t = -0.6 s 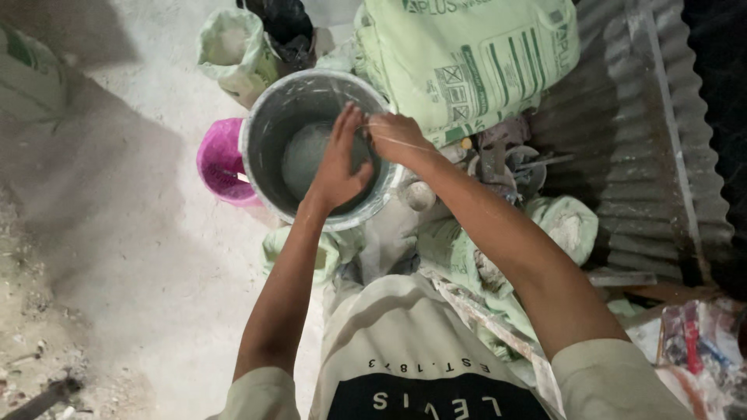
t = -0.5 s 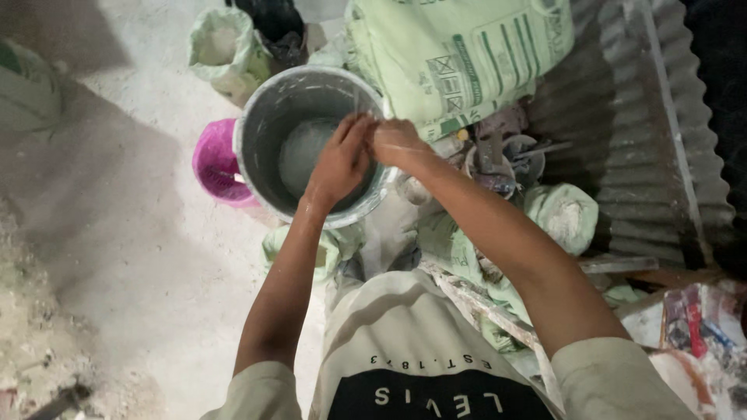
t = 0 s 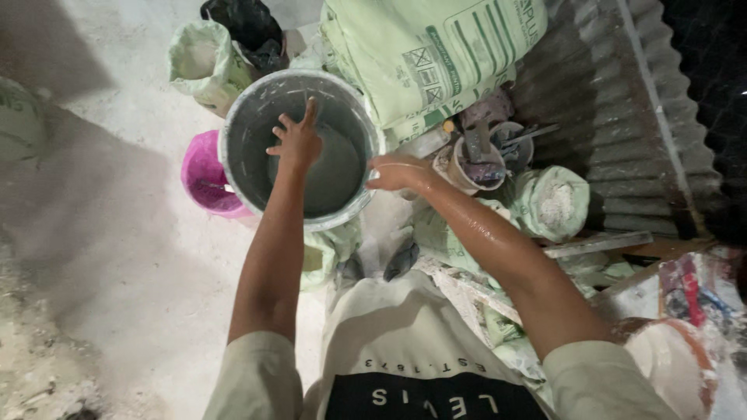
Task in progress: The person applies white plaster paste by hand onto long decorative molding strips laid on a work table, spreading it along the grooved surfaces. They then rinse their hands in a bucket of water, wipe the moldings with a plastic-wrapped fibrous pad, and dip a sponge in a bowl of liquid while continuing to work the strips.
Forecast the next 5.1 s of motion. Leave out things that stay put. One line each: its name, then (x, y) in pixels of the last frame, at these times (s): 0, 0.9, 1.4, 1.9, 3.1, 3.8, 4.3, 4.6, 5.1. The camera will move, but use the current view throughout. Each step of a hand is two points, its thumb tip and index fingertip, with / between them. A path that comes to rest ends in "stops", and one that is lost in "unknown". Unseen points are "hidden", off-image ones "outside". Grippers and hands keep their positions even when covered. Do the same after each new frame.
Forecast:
white plastic scoop with black cap handle: hidden hidden hidden hidden outside (603, 321) (579, 312) (599, 323) (688, 396)
left hand: (325, 126)/(320, 90) (352, 132)/(323, 110) (453, 299)/(457, 281) (529, 413)/(533, 399) (680, 408)/(679, 386) (595, 333)/(620, 320) (582, 329)/(571, 311) (588, 321)/(588, 304) (676, 398)/(670, 368)
right hand: (366, 185)/(371, 169) (395, 213)/(393, 211) (508, 309)/(477, 290) outside outside outside outside outside outside

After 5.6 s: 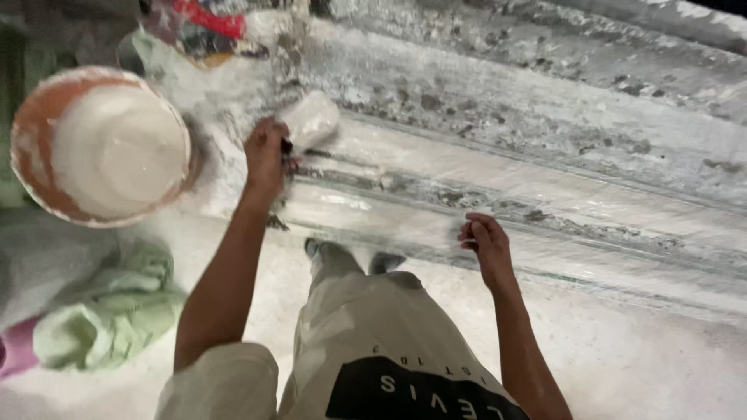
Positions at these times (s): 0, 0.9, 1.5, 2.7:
white plastic scoop with black cap handle: (307, 123) (317, 122) (469, 148) outside
left hand: (279, 125)/(277, 114) (308, 120)/(297, 102) (469, 147)/(462, 125) outside
right hand: (476, 223)/(468, 216) (499, 245)/(493, 236) (587, 285)/(580, 273) outside

